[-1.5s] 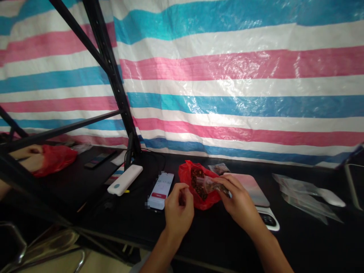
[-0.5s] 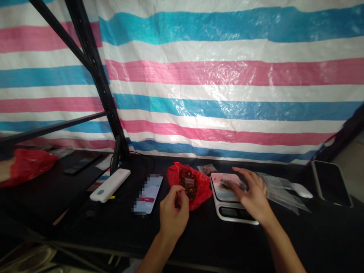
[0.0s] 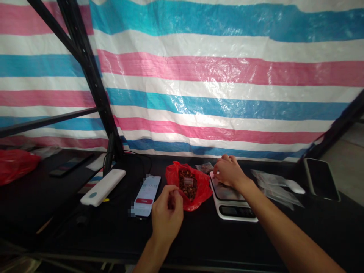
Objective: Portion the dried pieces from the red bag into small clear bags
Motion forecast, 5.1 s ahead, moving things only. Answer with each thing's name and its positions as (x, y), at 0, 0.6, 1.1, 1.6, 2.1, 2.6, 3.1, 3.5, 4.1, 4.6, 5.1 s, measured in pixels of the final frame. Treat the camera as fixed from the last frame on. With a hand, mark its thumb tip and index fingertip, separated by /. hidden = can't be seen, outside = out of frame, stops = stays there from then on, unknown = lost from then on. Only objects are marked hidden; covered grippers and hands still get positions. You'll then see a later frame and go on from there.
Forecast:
small clear zip bag: (229, 182) (228, 182) (221, 179) (165, 197) (172, 205) (175, 209) (175, 206) (174, 204) (174, 205) (172, 201) (170, 199)
small clear scoop cup: (188, 182) (188, 182) (188, 182) (188, 182) (188, 182) (188, 182) (188, 182) (188, 182) (187, 181) (182, 184) (179, 186)
left hand: (175, 190)/(179, 192) (174, 191)/(178, 193) (187, 196)/(190, 195) (173, 192)/(173, 190) (179, 204)/(178, 194) (181, 208)/(182, 197) (183, 202)/(183, 195) (182, 199)/(184, 196) (178, 206)/(181, 202) (177, 201)/(179, 198) (177, 196)/(177, 194)
right hand: (216, 171)/(215, 175) (229, 179)/(227, 171) (220, 179)/(220, 173) (206, 180)/(202, 179) (215, 175)/(213, 175) (213, 175)/(212, 177) (208, 176)/(205, 178) (183, 188)/(175, 189) (189, 182)/(185, 177) (185, 184)/(178, 180) (187, 186)/(182, 181)

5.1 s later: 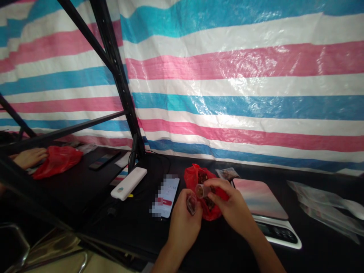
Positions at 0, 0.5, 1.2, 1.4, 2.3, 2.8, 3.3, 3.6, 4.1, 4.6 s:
small clear zip bag: (191, 204) (193, 203) (192, 198) (200, 195) (262, 196) (262, 196) (263, 197) (262, 194) (211, 200) (201, 198)
small clear scoop cup: (201, 191) (197, 195) hidden hidden (207, 186) stops
left hand: (198, 201)/(198, 199) (200, 200)/(197, 194) (196, 203)/(188, 181) (199, 201)/(194, 180) (232, 212)/(243, 204) (237, 211)/(252, 213) (230, 211)/(244, 214) (224, 207)/(234, 203) (206, 193)/(210, 196) (196, 189)/(202, 191)
right hand: (209, 193)/(204, 186) (208, 196)/(196, 194) (200, 201)/(197, 191) (211, 200)/(206, 203) (291, 192)/(280, 191) (310, 193)/(297, 191) (273, 190)/(270, 190) (266, 188)/(262, 188) (218, 192)/(218, 182) (206, 186)/(207, 181)

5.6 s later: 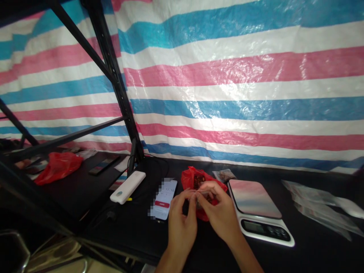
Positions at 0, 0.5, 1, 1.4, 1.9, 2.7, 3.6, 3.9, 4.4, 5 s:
small clear zip bag: (198, 199) (201, 208) (239, 180) (239, 175) stops
small clear zip bag: hidden hidden hidden hidden (298, 192) (245, 189) (192, 203) (182, 197) (194, 200) (201, 206)
left hand: (194, 195)/(198, 196) (194, 198)/(201, 202) (212, 227)/(219, 213) (199, 221)/(208, 209) (209, 216)/(215, 217) (233, 215)/(228, 194) (191, 201)/(191, 189) (184, 192)/(185, 189) (195, 197)/(196, 198) (205, 199)/(203, 205)
right hand: (196, 190)/(199, 191) (200, 195)/(204, 186) (246, 173)/(251, 170) (240, 168)/(239, 166) (294, 192)/(295, 186) (260, 187)/(260, 185) (199, 196)/(200, 186) (206, 185)/(203, 180) (212, 188)/(205, 175) (205, 186)/(199, 184)

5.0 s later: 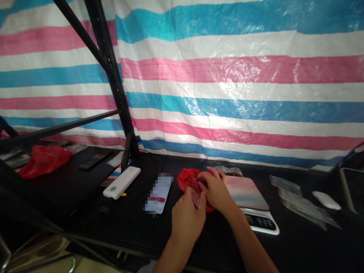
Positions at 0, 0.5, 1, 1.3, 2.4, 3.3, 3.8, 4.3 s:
small clear zip bag: (196, 199) (198, 204) (194, 201) (191, 197) (183, 189) (182, 193) (193, 193) hidden
small clear scoop cup: (202, 184) (209, 186) (211, 189) (201, 190) (202, 189) (197, 185) (198, 189) (192, 187)
left hand: (201, 193)/(198, 199) (203, 200)/(199, 202) (194, 208)/(196, 202) (194, 207)/(194, 200) (191, 194)/(188, 189) (190, 189)/(188, 188) (196, 193)/(196, 190) unknown
right hand: (200, 182)/(195, 179) (216, 190)/(204, 184) (216, 193)/(206, 188) (207, 192)/(197, 186) (205, 190)/(200, 185) (203, 187)/(199, 180) (202, 192)/(194, 183) (200, 194)/(187, 189)

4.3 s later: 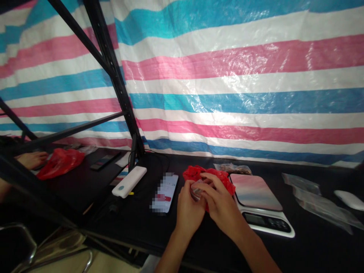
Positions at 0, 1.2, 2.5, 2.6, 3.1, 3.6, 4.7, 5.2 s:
small clear zip bag: hidden (188, 197) (193, 192) (192, 191) (187, 187) (203, 194) (199, 191) (190, 195)
small clear scoop cup: (198, 186) (195, 185) (212, 185) (211, 186) (211, 183) (215, 176) (213, 177) (213, 179)
right hand: (206, 193)/(192, 188) (200, 189)/(196, 181) (218, 189)/(208, 179) (216, 189)/(206, 183) (214, 186)/(209, 177) (220, 181)/(215, 171) (222, 182)/(210, 172) (219, 185)/(211, 174)

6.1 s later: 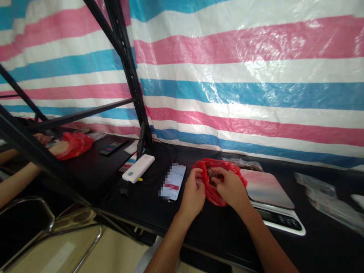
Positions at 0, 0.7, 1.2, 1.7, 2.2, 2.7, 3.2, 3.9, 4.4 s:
small clear zip bag: (198, 181) (208, 183) (202, 178) (200, 186) (196, 183) (202, 183) (202, 183) (237, 178) (265, 188)
small clear scoop cup: (212, 176) (213, 179) (222, 172) (216, 183) (214, 175) (208, 177) (220, 179) (223, 179) (223, 179)
left hand: (200, 183)/(203, 171) (213, 181)/(204, 164) (207, 178)/(199, 162) (202, 184)/(200, 169) (203, 182)/(194, 165) (209, 183)/(201, 165) (207, 179)/(200, 163) (214, 191)/(209, 171) (231, 209)/(240, 206)
right hand: (215, 177)/(210, 170) (222, 182)/(209, 173) (228, 177)/(220, 166) (222, 184)/(213, 178) (219, 178)/(214, 170) (216, 179)/(205, 172) (224, 182)/(216, 173) (255, 175)/(251, 174) (284, 178)/(278, 173)

